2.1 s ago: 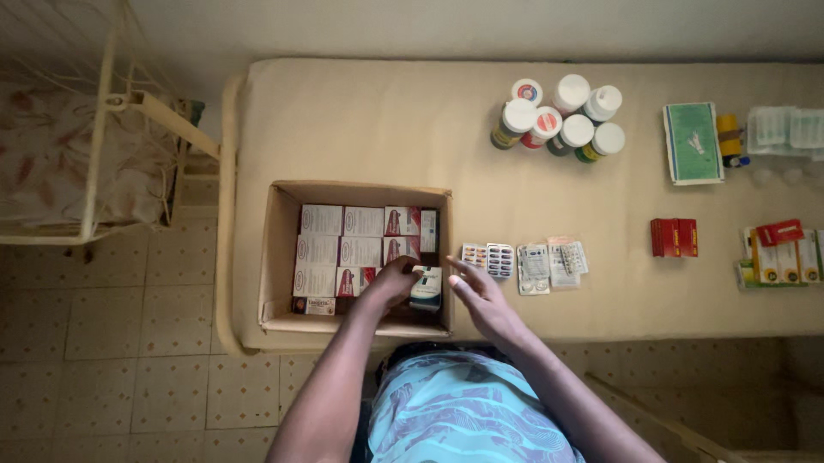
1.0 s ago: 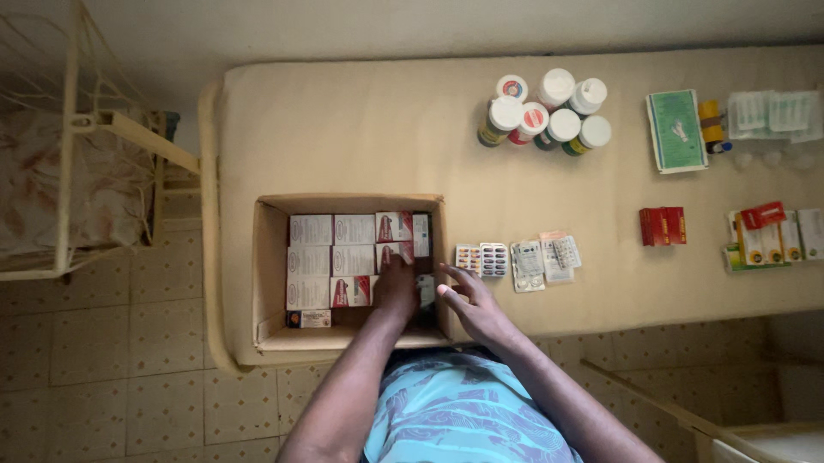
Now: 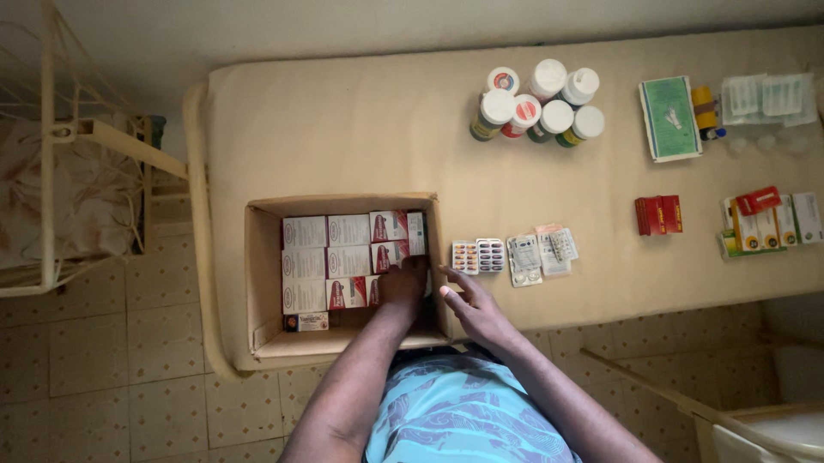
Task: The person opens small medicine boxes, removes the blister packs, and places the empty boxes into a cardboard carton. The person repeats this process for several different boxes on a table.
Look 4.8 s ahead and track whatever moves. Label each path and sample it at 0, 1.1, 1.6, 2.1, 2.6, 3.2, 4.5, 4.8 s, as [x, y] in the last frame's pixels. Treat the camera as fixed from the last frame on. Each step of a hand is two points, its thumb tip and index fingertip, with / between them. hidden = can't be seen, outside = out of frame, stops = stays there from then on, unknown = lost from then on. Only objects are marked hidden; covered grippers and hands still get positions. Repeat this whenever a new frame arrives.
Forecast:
left hand: [416, 275]/[421, 260] [407, 300]/[401, 259] [399, 304]/[386, 274] [446, 331]/[439, 317] [409, 283]/[414, 265] [420, 277]/[420, 268] [403, 295]/[412, 264] [408, 301]/[383, 268]
right hand: [443, 292]/[442, 270] [445, 295]/[442, 270] [449, 293]/[447, 269] [446, 298]/[445, 268] [447, 299]/[444, 271] [450, 298]/[446, 274] [449, 299]/[445, 273] [488, 288]/[480, 268]

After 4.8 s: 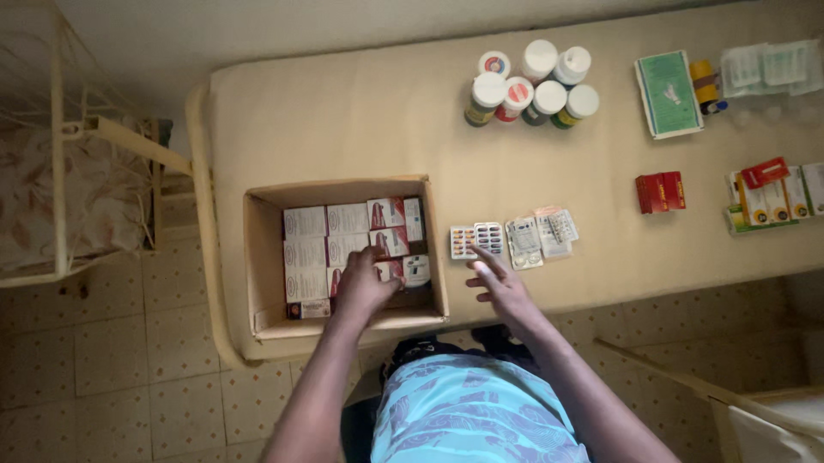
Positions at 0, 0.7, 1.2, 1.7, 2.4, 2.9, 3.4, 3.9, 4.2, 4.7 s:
small red medicine box: [765, 172] [765, 172] [765, 172] [765, 172] [772, 168] [733, 197] [676, 254] [671, 260] [639, 257] [582, 264]
left hand: [402, 282]/[377, 251] [564, 288]/[553, 274] [630, 282]/[614, 271] [668, 302]/[649, 295] [617, 318]/[596, 310] [675, 284]/[651, 277] [691, 258]/[684, 239] [740, 285]/[716, 230] [688, 280]/[684, 234] [622, 288]/[609, 242]
right hand: [479, 266]/[473, 248] [583, 260]/[566, 252] [668, 260]/[653, 258] [733, 245]/[720, 244] [772, 173]/[823, 161] [745, 205]/[782, 185] [754, 264]/[745, 238] [713, 255]/[713, 238] [726, 249]/[711, 232] [668, 290]/[663, 280]

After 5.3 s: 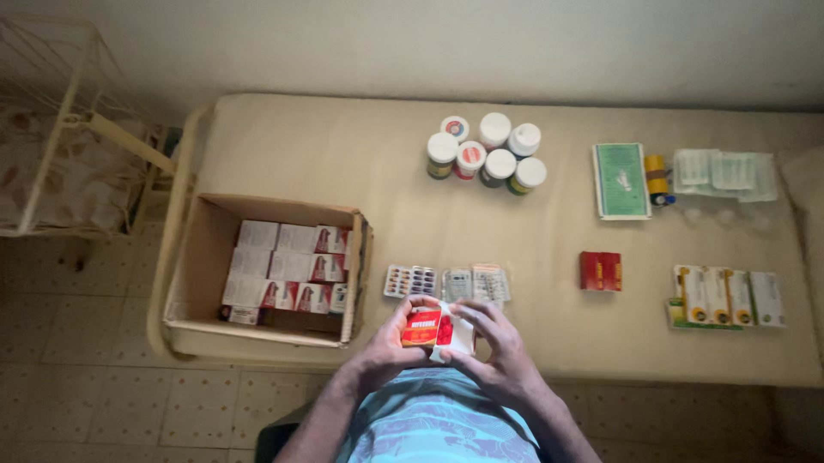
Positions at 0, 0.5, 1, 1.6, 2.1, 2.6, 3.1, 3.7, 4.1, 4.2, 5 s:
small red medicine box: [422, 329] [487, 346] [514, 350] [517, 355] [494, 345] [491, 338] [490, 336] [493, 349] [501, 358] [501, 359] [515, 367]
red blister pack: [445, 331] [505, 344] hidden hidden [529, 341] [529, 339] [549, 314] [535, 352] [530, 364] [525, 365] [508, 359]
left hand: [438, 357]/[436, 305] [507, 381]/[497, 320] [524, 370]/[514, 323] [524, 375]/[522, 327] [511, 367]/[501, 320] [506, 363]/[497, 317] [499, 363]/[495, 315] [487, 381]/[502, 326] [495, 390]/[515, 340] [492, 389]/[513, 345] [490, 394]/[512, 333]
right hand: [445, 354]/[453, 306] [516, 366]/[506, 327] [530, 349]/[537, 343] [532, 351]/[532, 351] [551, 348]/[561, 350] [550, 344]/[553, 319] [577, 329]/[570, 317] [565, 368]/[565, 356] [555, 381]/[543, 368] [550, 377]/[535, 368] [540, 380]/[529, 359]

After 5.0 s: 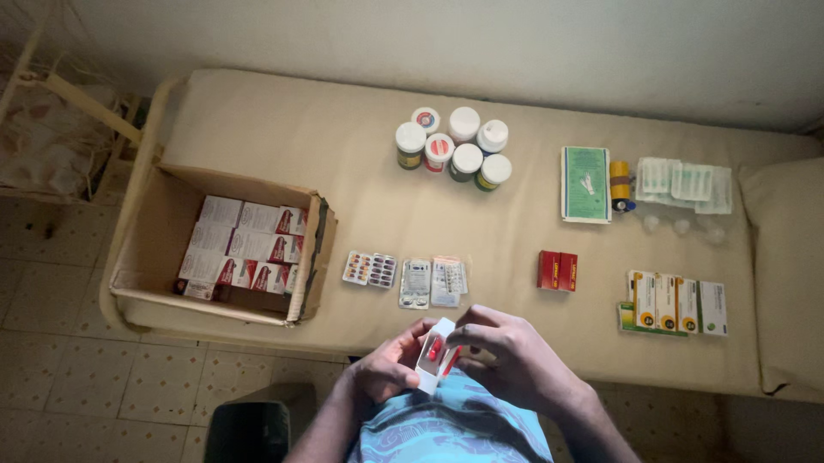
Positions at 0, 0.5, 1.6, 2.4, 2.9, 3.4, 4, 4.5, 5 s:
small red medicine box: [434, 354] [441, 346] [436, 331] [441, 326] [441, 323] [452, 323] [432, 334] [282, 287] [243, 262]
left hand: [414, 381]/[449, 324] [426, 377]/[453, 322] [446, 363]/[450, 314] [450, 349]/[461, 306] [456, 347]/[457, 301] [476, 345]/[464, 297] [440, 357]/[441, 311] [280, 300]/[284, 271] [240, 271]/[244, 248]
right hand: [459, 369]/[449, 347] [470, 360]/[465, 340] [466, 349]/[459, 327] [460, 332]/[469, 329] [459, 328]/[457, 322] [467, 324]/[476, 316] [447, 336]/[454, 320] [292, 303]/[303, 280] [244, 272]/[245, 254]

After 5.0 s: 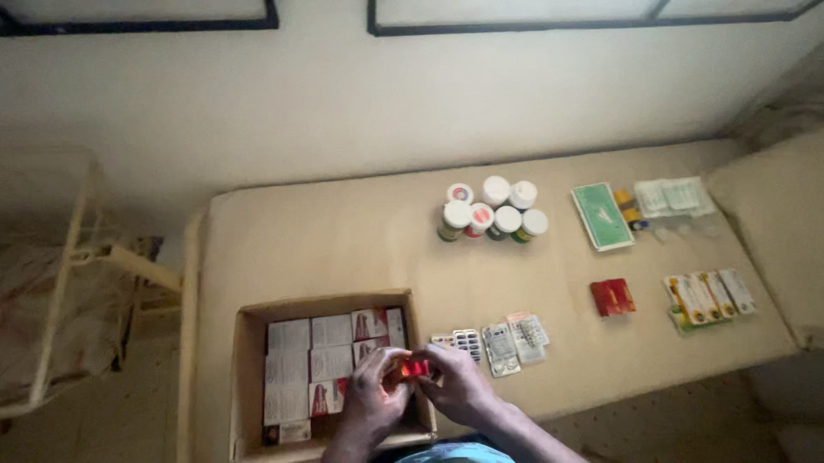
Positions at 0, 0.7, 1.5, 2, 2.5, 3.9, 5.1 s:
small red medicine box: [411, 369] [390, 342] [391, 335] [397, 336] [398, 339] [390, 348] [380, 345]
left hand: [407, 380]/[407, 354] [384, 351]/[380, 330] [381, 343]/[382, 320] [389, 342]/[384, 322] [391, 345]/[389, 326] [388, 350]/[386, 334] [381, 369]/[382, 344]
right hand: [415, 380]/[412, 361] [409, 358]/[414, 316] [405, 346]/[426, 302] [409, 352]/[433, 304] [408, 355]/[435, 303] [414, 345]/[424, 306] [384, 356]/[377, 341]

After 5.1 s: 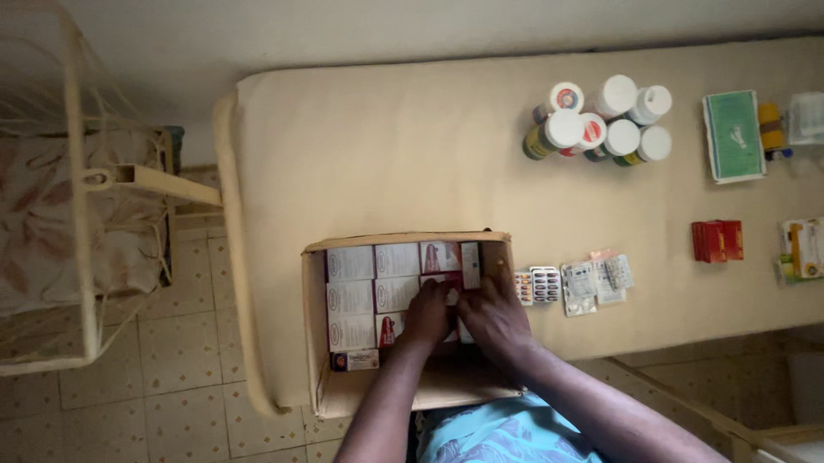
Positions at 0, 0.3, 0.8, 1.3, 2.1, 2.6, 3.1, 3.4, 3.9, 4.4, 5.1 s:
white and teal medicine box: [465, 331] [465, 331] [465, 331] [465, 331] [465, 331] [465, 331] [465, 331] [465, 331] [477, 320] [482, 324] [482, 324]
small red medicine box: [455, 289] [455, 284] [466, 293] [476, 302] stops
left hand: [453, 312]/[453, 285] [449, 314]/[451, 287] [443, 315]/[449, 292] [460, 315]/[451, 295] [483, 303]/[467, 297] [487, 311]/[466, 296] [489, 313]/[464, 287] [475, 338]/[459, 298] [470, 335]/[457, 297] [468, 354]/[451, 303] [449, 369]/[463, 360]
right hand: [470, 314]/[459, 294] [466, 315]/[464, 304] [468, 308]/[467, 300] [508, 309]/[508, 295] [547, 335]/[547, 329] [544, 344]/[545, 337] [539, 345]/[539, 337] [535, 347]/[536, 338] [540, 352]/[540, 342] [539, 349]/[538, 341] [567, 340]/[550, 336]

